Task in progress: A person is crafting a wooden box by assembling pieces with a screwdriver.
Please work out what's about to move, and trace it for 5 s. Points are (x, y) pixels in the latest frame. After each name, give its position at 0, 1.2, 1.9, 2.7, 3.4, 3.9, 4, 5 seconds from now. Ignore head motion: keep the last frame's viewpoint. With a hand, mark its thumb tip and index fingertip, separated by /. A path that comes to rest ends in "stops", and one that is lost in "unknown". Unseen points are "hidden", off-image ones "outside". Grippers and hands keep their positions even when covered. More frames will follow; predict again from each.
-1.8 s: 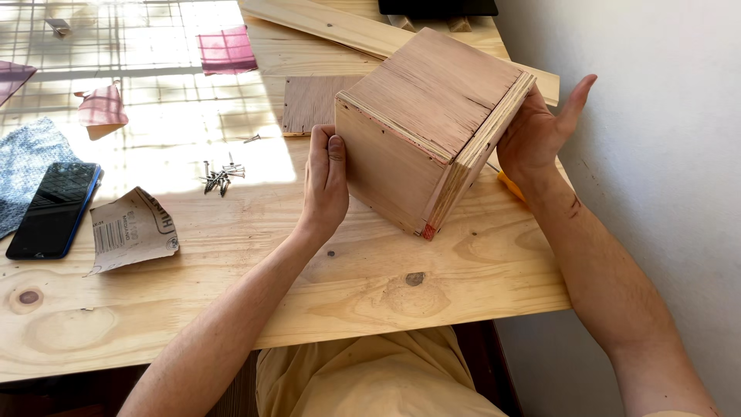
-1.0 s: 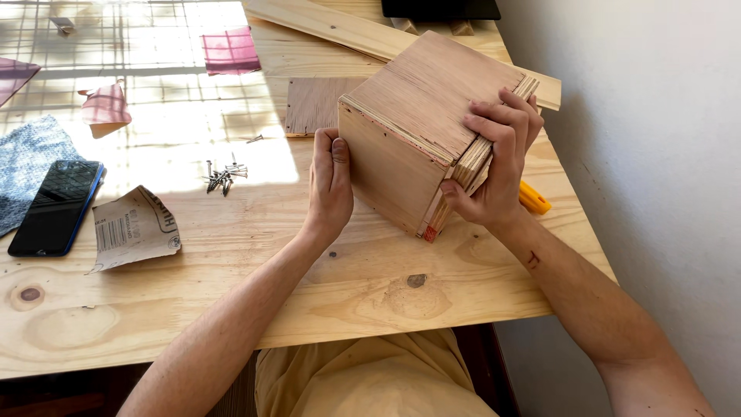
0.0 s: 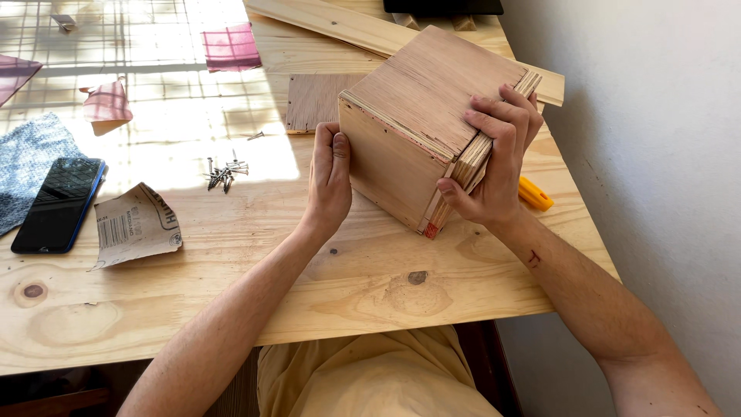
plywood box body with red corner: (449, 161) (420, 162) (406, 169) (387, 175) (385, 174) (385, 172) (386, 173) (374, 171)
plywood panel with corner holes: (393, 167) (245, 219) stops
plywood panel with dark cracks: (435, 88) (407, 83) (369, 96) (366, 103) (366, 104) (367, 101) (367, 102) (365, 96)
yellow-handled screwdriver: (524, 188) (524, 188) (526, 169) (519, 233) (508, 237) (512, 235) (510, 230) (493, 234)
black screw: hidden (429, 143) (384, 163) (420, 171) (421, 172) (424, 171) (425, 170) (424, 180)
black screw: hidden (498, 104) (460, 120) hidden hidden hidden hidden hidden
left hand: (337, 136)/(351, 142) (338, 129)/(353, 132) (397, 183)/(371, 195) (415, 193)/(382, 219) (413, 196)/(380, 217) (413, 194)/(385, 212) (413, 193)/(386, 211) (391, 210)/(374, 215)
right hand: (431, 188)/(464, 118) (477, 125)/(501, 84) (528, 172)/(526, 157) (541, 245)/(549, 236) (547, 247)/(541, 230) (526, 262)/(547, 247) (535, 245)/(529, 230) (493, 250)/(500, 229)

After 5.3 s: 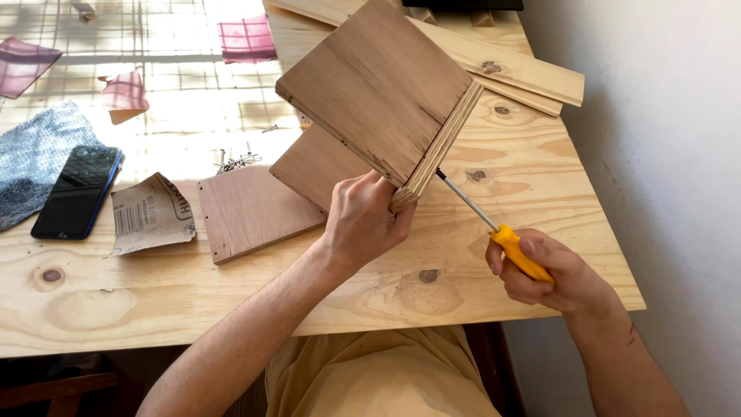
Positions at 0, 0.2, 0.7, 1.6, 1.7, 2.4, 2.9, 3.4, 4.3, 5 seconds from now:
plywood panel with dark cracks: (375, 87) (363, 81) (375, 83) (372, 81) (371, 82) (373, 82) (362, 78) (340, 80) (344, 80) (347, 80)
yellow-handled screwdriver: (504, 236) (496, 216) (505, 228) (505, 228) (495, 228) (502, 230) (511, 207) (506, 196) (511, 189) (505, 201)
black screw: (439, 171) (424, 161) (437, 168) (436, 169) (434, 167) (436, 165) (431, 158) (420, 147) (425, 153) (428, 155)
left hand: (406, 202)/(391, 205) (396, 194)/(381, 200) (401, 201)/(388, 202) (400, 199)/(388, 201) (400, 199)/(385, 201) (402, 195)/(387, 197) (401, 193)/(385, 196) (396, 186)/(383, 187) stops
right hand: (527, 238)/(498, 271) (496, 236)/(493, 227) (515, 239)/(491, 251) (534, 226)/(496, 256) (506, 238)/(477, 246) (498, 251)/(481, 235) (497, 226)/(511, 195) (552, 206)/(517, 184) (532, 206)/(544, 190) (578, 221)/(542, 176)

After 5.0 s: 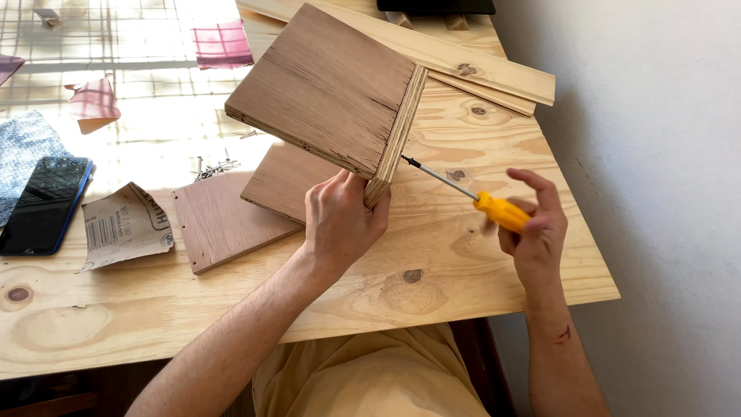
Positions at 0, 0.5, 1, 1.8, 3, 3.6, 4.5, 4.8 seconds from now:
yellow-handled screwdriver: (484, 202) (490, 188) (488, 193) (489, 189) hidden (511, 208) (512, 151) (502, 118)
black screw: (408, 159) (404, 157) (404, 157) (404, 154) (406, 156) (467, 153) (445, 153) (445, 153)
left hand: (378, 194)/(367, 194) (374, 190)/(364, 192) (375, 190)/(363, 191) (375, 187)/(362, 190) (374, 185)/(360, 188) (371, 188)/(361, 193) (376, 179)/(345, 210) (372, 181)/(358, 187)
right hand: (552, 219)/(518, 176) (513, 216)/(524, 178) (499, 211)/(536, 171) (500, 213)/(517, 180) (414, 150)/(399, 182) (468, 160)/(476, 160) (535, 164)/(519, 141) (525, 117)/(512, 106)

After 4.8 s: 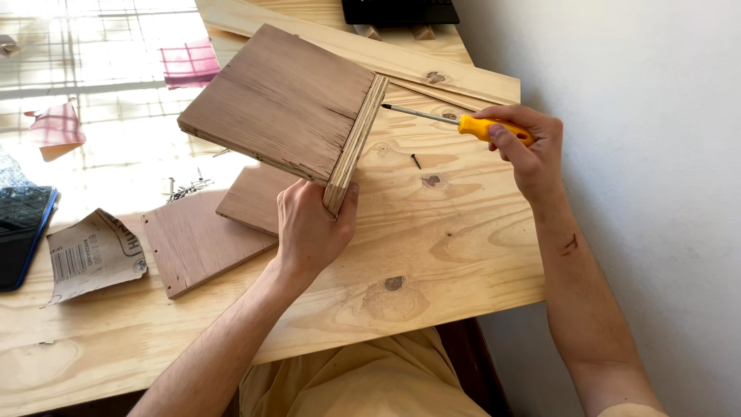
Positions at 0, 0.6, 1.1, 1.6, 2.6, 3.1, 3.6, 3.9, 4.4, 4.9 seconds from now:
plywood box body with red corner: (320, 180) (322, 181) (322, 181) (324, 185) (326, 200) stops
left hand: (347, 192)/(334, 199) (350, 193)/(338, 203) (348, 193)/(335, 207) (350, 199)/(329, 218) (333, 154)/(317, 139) (323, 151)/(309, 140) (315, 153)/(297, 135) (316, 150)/(299, 135) (323, 156)/(308, 144) (328, 152)/(312, 139)
right hand: (490, 122)/(477, 112) (501, 130)/(486, 120) (497, 118)/(472, 132) (493, 131)/(473, 129) (500, 128)/(499, 113) (481, 136)/(500, 108) (495, 126)/(501, 106) (484, 129)/(497, 111) (523, 117)/(492, 117) (486, 126)/(486, 111)

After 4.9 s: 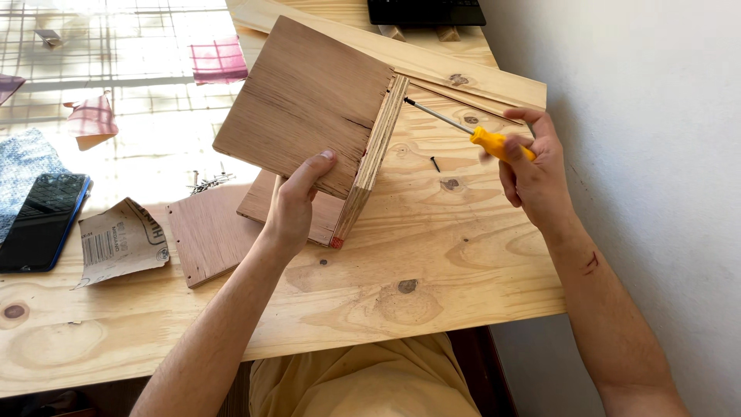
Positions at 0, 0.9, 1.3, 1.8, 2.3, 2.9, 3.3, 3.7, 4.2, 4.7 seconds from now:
yellow-handled screwdriver: (479, 136) (488, 125) (487, 119) (482, 131) (477, 142) (482, 141) (489, 128) (492, 126) (486, 127) (484, 125)
right hand: (509, 131)/(510, 115) (545, 123)/(520, 120) (514, 134)/(523, 112) (510, 133)/(506, 118) (509, 130)/(486, 137) (525, 124)/(492, 134) (517, 125)/(519, 114) (526, 123)/(514, 118) (501, 149)/(515, 118) (509, 136)/(512, 117)

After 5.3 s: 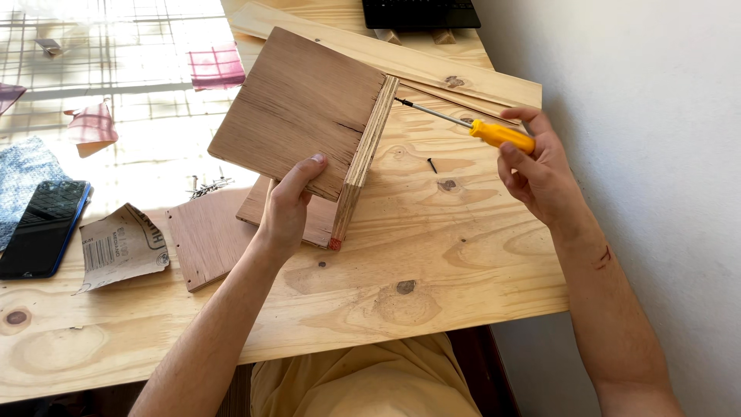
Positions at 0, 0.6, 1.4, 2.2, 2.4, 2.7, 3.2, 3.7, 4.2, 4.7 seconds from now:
plywood box body with red corner: (340, 203) (341, 203) (343, 204) (341, 204) (339, 201) (340, 201) (343, 206) (362, 204) stops
plywood panel with dark cracks: (300, 112) (304, 113) (307, 110) (304, 114) (299, 109) (301, 111) (295, 107) (256, 119) (309, 108) (302, 113)
yellow-handled screwdriver: (478, 129) (478, 138) (473, 183) (463, 196) stops
black screw: (399, 101) (404, 104) (407, 106) (405, 107) (398, 100) (403, 103) (421, 114) (440, 125) stops
left hand: (333, 157)/(317, 144) (343, 157)/(326, 142) (348, 153)/(333, 144) (326, 162)/(339, 172) (319, 156)/(328, 171) (323, 159)/(341, 165) (326, 154)/(320, 142) (287, 146)/(287, 140) (299, 116)/(288, 147) (431, 133)/(451, 105)
right hand: (507, 140)/(506, 120) (499, 136)/(493, 128) (477, 190)/(478, 187) (405, 118)/(412, 121) (414, 94)/(396, 116) (399, 97)/(398, 118) (389, 109)/(395, 129) (450, 125)/(446, 139) (433, 184)/(432, 190) (490, 214)/(496, 201)

